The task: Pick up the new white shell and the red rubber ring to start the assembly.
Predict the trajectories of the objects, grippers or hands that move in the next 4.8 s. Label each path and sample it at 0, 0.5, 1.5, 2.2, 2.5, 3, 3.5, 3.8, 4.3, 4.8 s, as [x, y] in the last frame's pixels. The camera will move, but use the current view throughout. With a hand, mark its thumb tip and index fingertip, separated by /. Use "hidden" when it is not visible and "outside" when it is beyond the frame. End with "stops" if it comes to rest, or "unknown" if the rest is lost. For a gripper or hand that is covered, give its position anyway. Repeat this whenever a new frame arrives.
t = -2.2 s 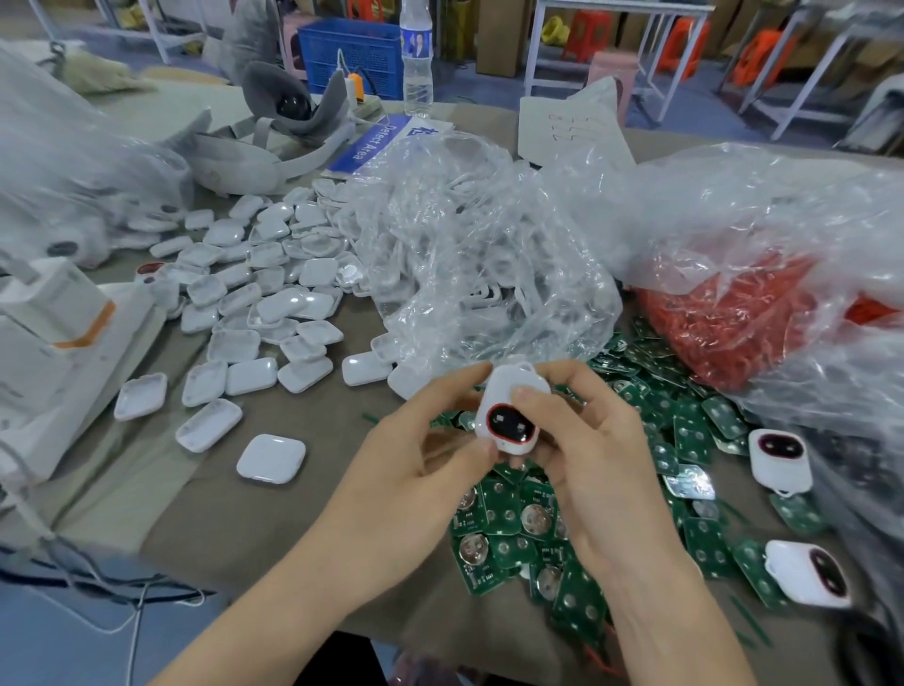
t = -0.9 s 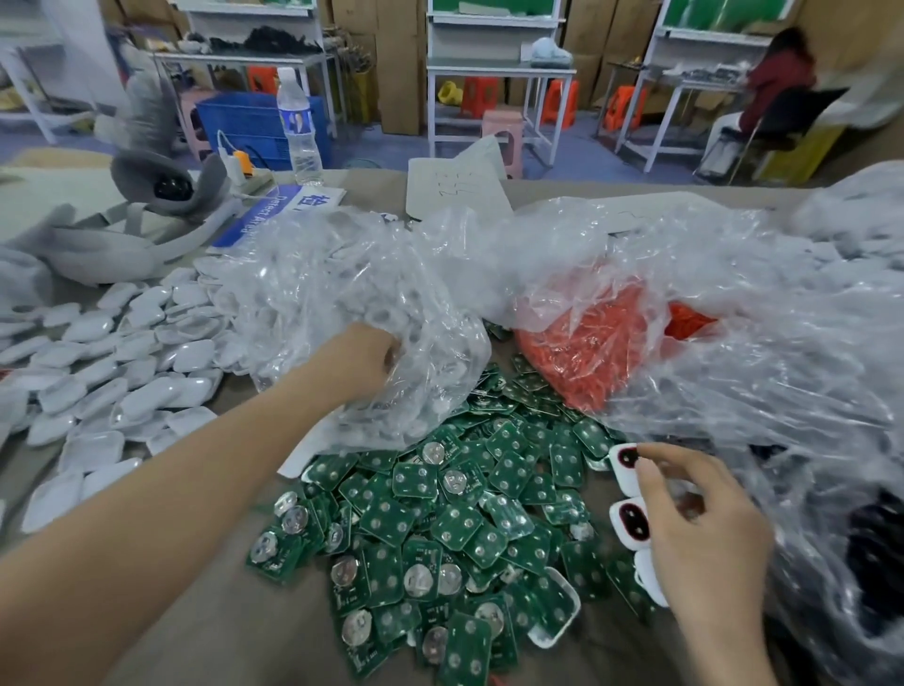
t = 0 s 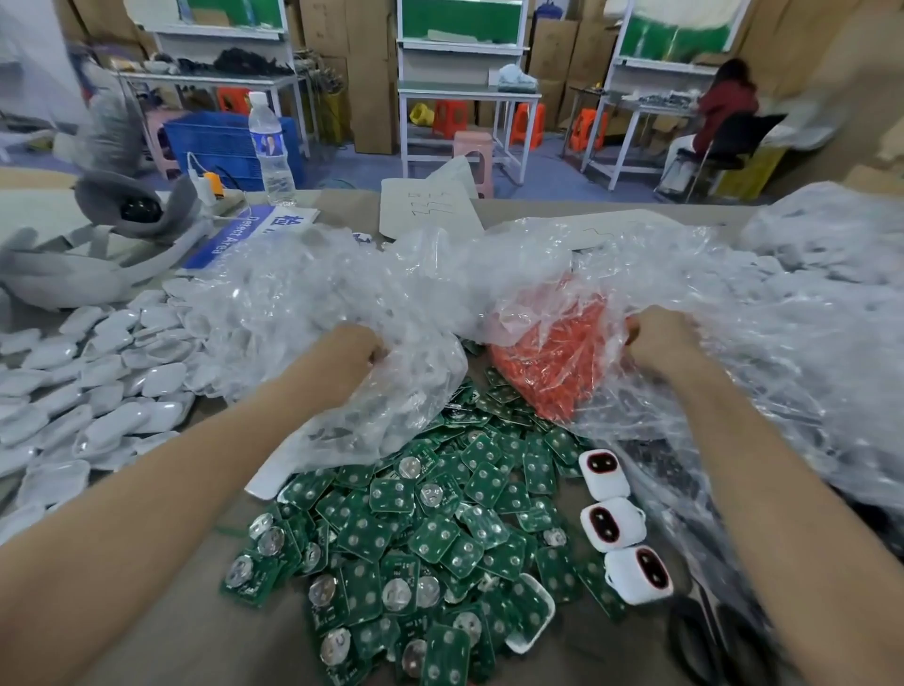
white front shell with oval opening: hidden hidden [460, 396] [470, 409] [469, 417] [466, 424] [467, 431] [469, 430] [465, 424] [460, 424]
red rubber ring: hidden [615, 323] [495, 382] [479, 398] [477, 405] [471, 408] [476, 413] [482, 417] [478, 410] [477, 417]
left hand: [358, 351]/[370, 354] [410, 281]/[417, 248] [449, 400]/[464, 370] [469, 412]/[494, 391] [465, 421]/[487, 405] [461, 425]/[487, 414] [465, 431]/[490, 419] [471, 430]/[496, 420] [466, 427]/[490, 413] [471, 423]/[494, 409]
right hand: [639, 351]/[624, 353] [622, 304]/[618, 290] [498, 387]/[504, 362] [484, 402]/[484, 378] [481, 406]/[479, 388] [473, 411]/[471, 398] [473, 418]/[468, 401] stops

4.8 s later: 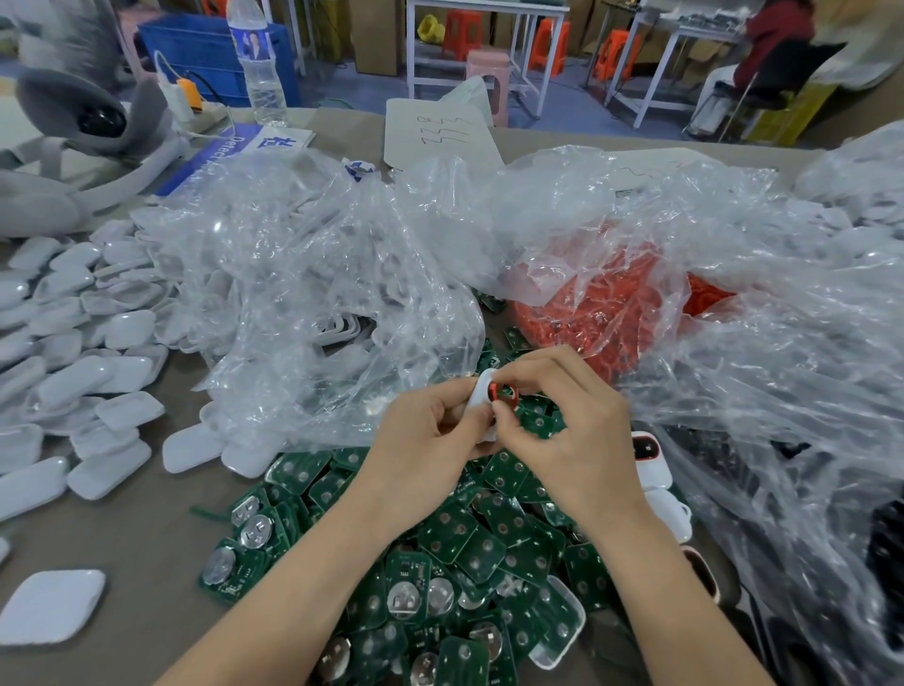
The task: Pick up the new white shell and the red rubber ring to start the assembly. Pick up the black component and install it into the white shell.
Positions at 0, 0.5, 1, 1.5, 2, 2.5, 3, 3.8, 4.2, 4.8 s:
white front shell with oval opening: [483, 403] [488, 420] [478, 425] [482, 391] [470, 407] [491, 400] [492, 411] [486, 437] [489, 425] [501, 408]
red rubber ring: [503, 395] [498, 408] [492, 391] [485, 372] [491, 385] [496, 398] [506, 408] [497, 426] [498, 414] [502, 389]
black oval component: hidden hidden hidden hidden hidden hidden hidden hidden [883, 494] [596, 413]
left hand: [495, 401]/[528, 389] [494, 419]/[527, 412] [480, 404]/[500, 429] [475, 383]/[496, 375] [482, 379]/[495, 396] [484, 371]/[520, 354] [507, 438]/[523, 380] [517, 438]/[523, 412] [487, 398]/[533, 404] [500, 401]/[521, 355]
right hand: [502, 398]/[497, 378] [501, 415]/[507, 412] [488, 416]/[486, 413] [493, 386]/[488, 350] [481, 402]/[486, 400] [871, 530]/[888, 558] outside/[894, 552] [891, 568]/[879, 538] [871, 486]/[882, 454] [610, 435]/[610, 429]

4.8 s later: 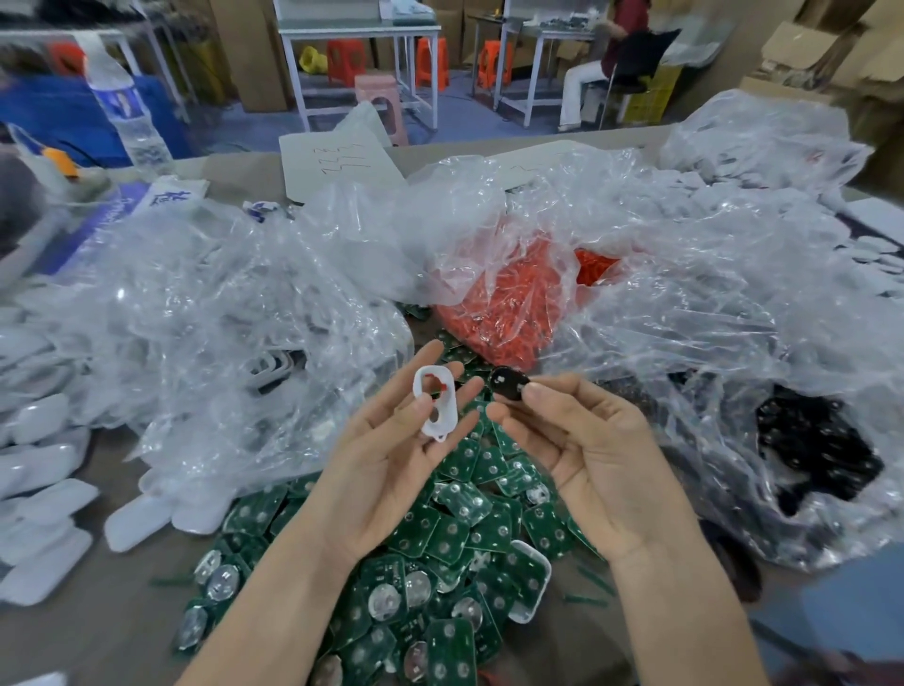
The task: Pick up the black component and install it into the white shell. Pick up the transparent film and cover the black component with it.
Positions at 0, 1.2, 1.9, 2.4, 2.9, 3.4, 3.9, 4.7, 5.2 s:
white front shell with oval opening: [436, 402] [461, 418] [465, 435] [444, 397] [471, 402] [474, 414] [452, 421] [444, 406] [441, 410]
red rubber ring: [434, 385] [461, 401] hidden hidden [476, 390] [456, 409] [440, 424] [431, 409] [429, 413]
black oval component: [508, 383] [463, 405] [462, 419] [468, 405] [476, 390] [456, 409] [440, 424] [431, 409] [429, 413]
left hand: [432, 395]/[446, 351] [453, 408]/[488, 381] [454, 418]/[488, 420] [439, 427]/[455, 379] [465, 402]/[471, 351] [447, 413]/[480, 401] [437, 419]/[448, 399] [436, 410]/[443, 389] [434, 413]/[443, 390]
right hand: [525, 399]/[522, 394] [469, 398]/[468, 391] [466, 418]/[463, 415] [424, 405]/[430, 392] [500, 400]/[529, 375] [476, 422]/[465, 403] [640, 162]/[628, 168] [615, 209]/[618, 204] [613, 214]/[615, 214]

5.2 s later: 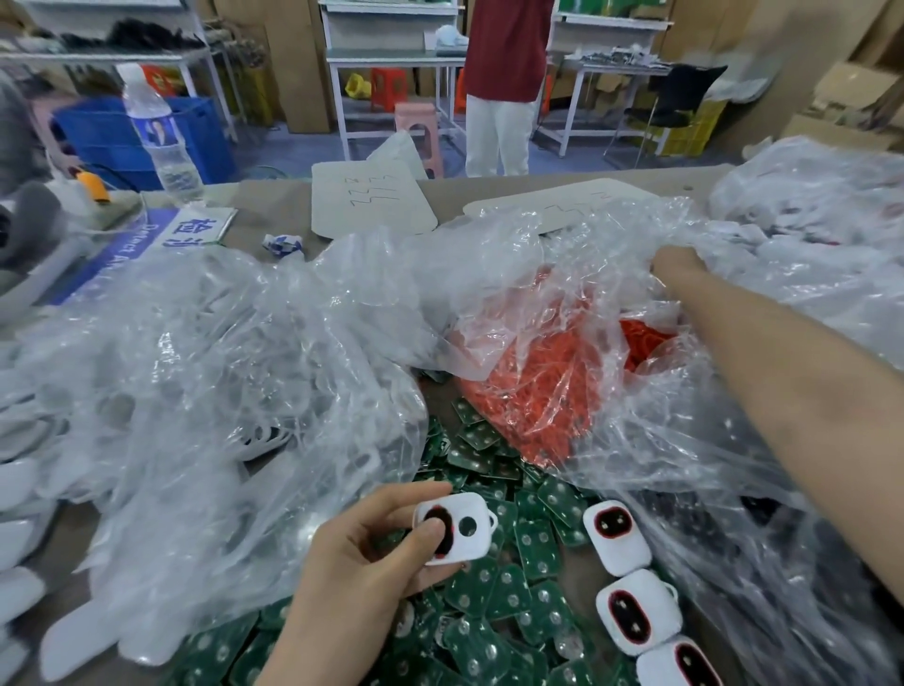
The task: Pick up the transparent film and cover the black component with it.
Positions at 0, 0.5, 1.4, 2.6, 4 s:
white front shell with oval opening: [453, 528] [456, 529] [448, 527] [458, 541] [431, 537]
black oval component: [438, 530] [440, 531] [433, 533] [444, 548] [427, 554]
small white button: hidden hidden [507, 551] [471, 527] [440, 519]
left hand: [444, 528]/[458, 504] [451, 532]/[459, 504] [436, 528]/[443, 514] [449, 540]/[449, 547] [438, 525]/[451, 510]
right hand: [663, 270]/[664, 269] [681, 265]/[693, 257] [523, 582]/[508, 550] [466, 523]/[476, 506] [456, 316]/[434, 318]

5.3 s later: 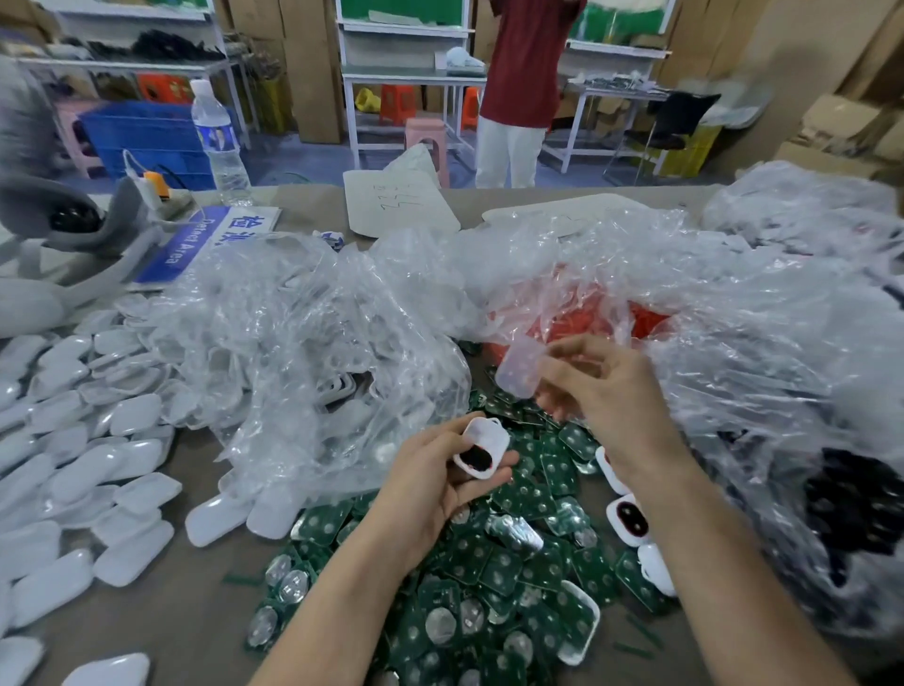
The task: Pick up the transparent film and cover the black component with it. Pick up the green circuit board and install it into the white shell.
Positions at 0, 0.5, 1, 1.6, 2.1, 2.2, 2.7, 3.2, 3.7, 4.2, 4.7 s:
black oval component: [476, 457] [481, 456] [485, 453] [488, 453] [479, 456] [479, 454] [484, 458] [482, 458] [486, 464] [493, 468] [493, 470]
transparent film: [521, 366] [496, 437] [492, 445] [492, 442] [485, 445] [485, 444] [491, 448] [489, 448] [487, 452] [490, 457] [482, 446]
green circuit board with coin battery: hidden hidden hidden hidden hidden hidden [514, 347] [516, 401] [561, 423] [530, 458] [513, 461]
left hand: [471, 445]/[491, 423] [469, 470]/[513, 430] [472, 467]/[505, 423] [483, 466]/[506, 419] [483, 459]/[497, 416] [483, 459]/[497, 416] [477, 465]/[505, 427] [477, 464]/[504, 427] [486, 464]/[499, 425] [493, 461]/[512, 430] [495, 457]/[502, 406]
right hand: [536, 366]/[539, 359] [517, 431]/[513, 431] [515, 428]/[515, 432] [505, 434]/[511, 416] [543, 398]/[521, 386] [536, 390]/[505, 373] [528, 338]/[515, 343] [532, 398]/[519, 385] [573, 413]/[556, 401] [518, 465]/[522, 437] [484, 483]/[490, 413]

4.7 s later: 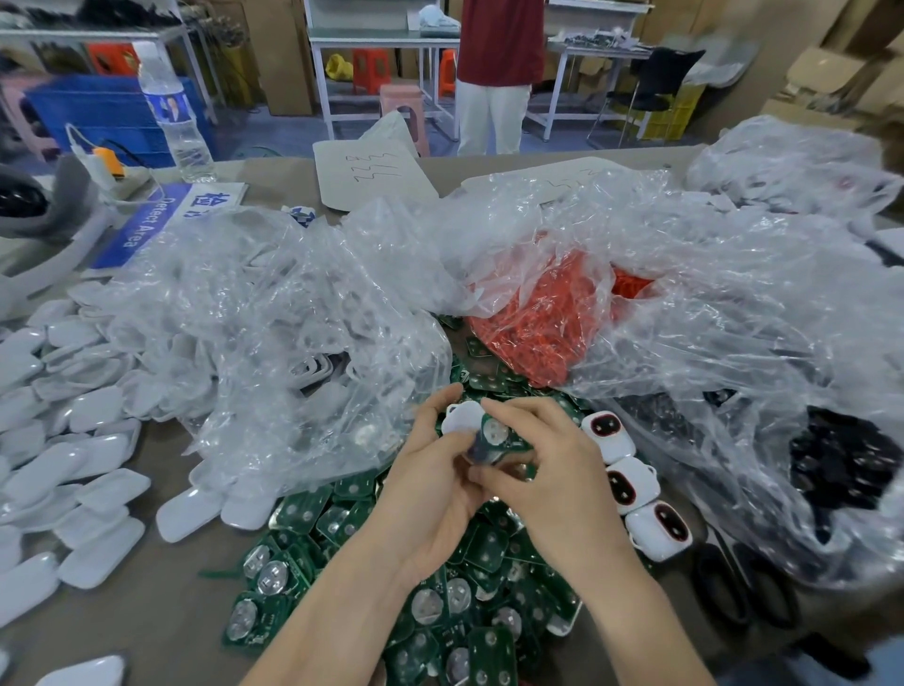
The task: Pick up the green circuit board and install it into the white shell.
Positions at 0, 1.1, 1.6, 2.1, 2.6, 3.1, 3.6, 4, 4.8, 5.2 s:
white front shell with oval opening: [465, 426] [495, 445] [490, 442] [488, 440] [498, 440] [505, 441] [504, 449] [508, 447] [517, 456] [513, 453]
black oval component: [476, 447] [505, 446] hidden hidden hidden hidden hidden hidden hidden hidden
transparent film: [463, 423] [491, 445] hidden hidden hidden hidden hidden hidden hidden hidden
green circuit board with coin battery: [496, 437] [532, 436] [502, 441] [492, 439] [499, 440] [508, 441] [512, 447] [514, 447] [524, 456] [519, 450]
left hand: [477, 434]/[482, 381] [482, 447]/[519, 421] [475, 445]/[516, 419] [475, 442]/[512, 418] [494, 449]/[522, 420] [497, 439]/[525, 412] [500, 448]/[532, 419] [494, 445]/[531, 416] [502, 465]/[540, 431] [513, 449]/[542, 426]
right hand: [467, 461]/[470, 389] [517, 454]/[523, 423] [502, 458]/[493, 430] [503, 458]/[489, 441] [531, 429]/[530, 408] [521, 445]/[517, 413] [506, 459]/[513, 439] [501, 461]/[506, 441] [509, 462]/[514, 447] [500, 460]/[513, 442]

